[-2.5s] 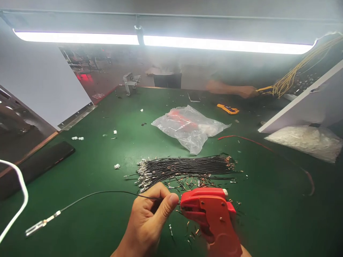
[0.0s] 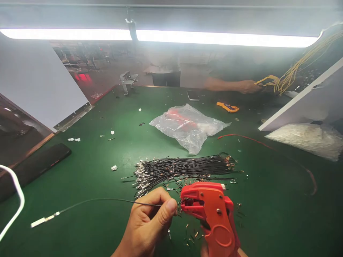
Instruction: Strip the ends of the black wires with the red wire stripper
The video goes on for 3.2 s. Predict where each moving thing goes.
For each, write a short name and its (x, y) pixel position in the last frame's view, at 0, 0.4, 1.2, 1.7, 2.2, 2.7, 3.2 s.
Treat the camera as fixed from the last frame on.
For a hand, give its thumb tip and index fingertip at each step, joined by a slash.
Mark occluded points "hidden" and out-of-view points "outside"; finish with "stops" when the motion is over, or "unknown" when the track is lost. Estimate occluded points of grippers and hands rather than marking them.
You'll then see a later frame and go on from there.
red wire stripper: hidden (226, 206) (242, 196) (231, 197) (235, 195) (247, 193) (236, 196)
black wire with metal terminal: (110, 199) (108, 217) (201, 238) (201, 237) (202, 230) (202, 230) (200, 225)
left hand: (175, 197)/(168, 222) (167, 191)/(163, 210) (197, 231)/(200, 238) (199, 239)/(200, 244) (197, 235)/(199, 247) (197, 235)/(200, 238) (194, 233)/(198, 234)

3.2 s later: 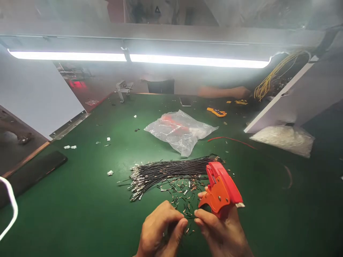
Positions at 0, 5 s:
red wire stripper: (220, 191) (198, 191)
left hand: (182, 224)/(185, 224) (172, 198)/(174, 203)
right hand: (199, 220)/(189, 216) (206, 218)/(187, 227)

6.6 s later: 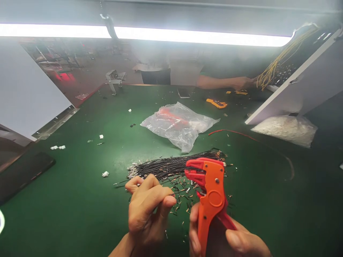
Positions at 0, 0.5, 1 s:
black wire with metal terminal: (155, 213) (163, 222) (161, 219)
left hand: (173, 199)/(175, 204) (181, 194)/(180, 211) (179, 190)/(175, 208)
right hand: (231, 239)/(193, 219) (228, 235)/(190, 196) (225, 229)/(185, 197)

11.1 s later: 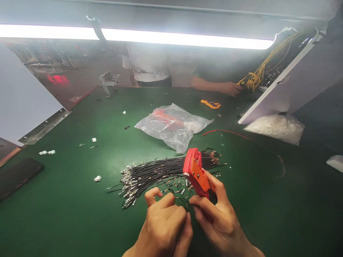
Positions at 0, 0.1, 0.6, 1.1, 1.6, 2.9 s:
red wire stripper: (197, 175) (195, 174) (204, 170) (207, 176) (195, 186) (194, 189)
black wire with metal terminal: (186, 206) (185, 205) (185, 206) (149, 224) (156, 239) hidden
left hand: (179, 213)/(179, 235) (181, 215)/(181, 238) (179, 208)/(181, 227) (159, 195)/(166, 208) (160, 200)/(163, 221) (170, 220)/(173, 242)
right hand: (199, 205)/(189, 203) (199, 202)/(189, 200) (198, 199)/(189, 197) (204, 203)/(207, 192) (222, 249)/(182, 198) (205, 237)/(186, 221)

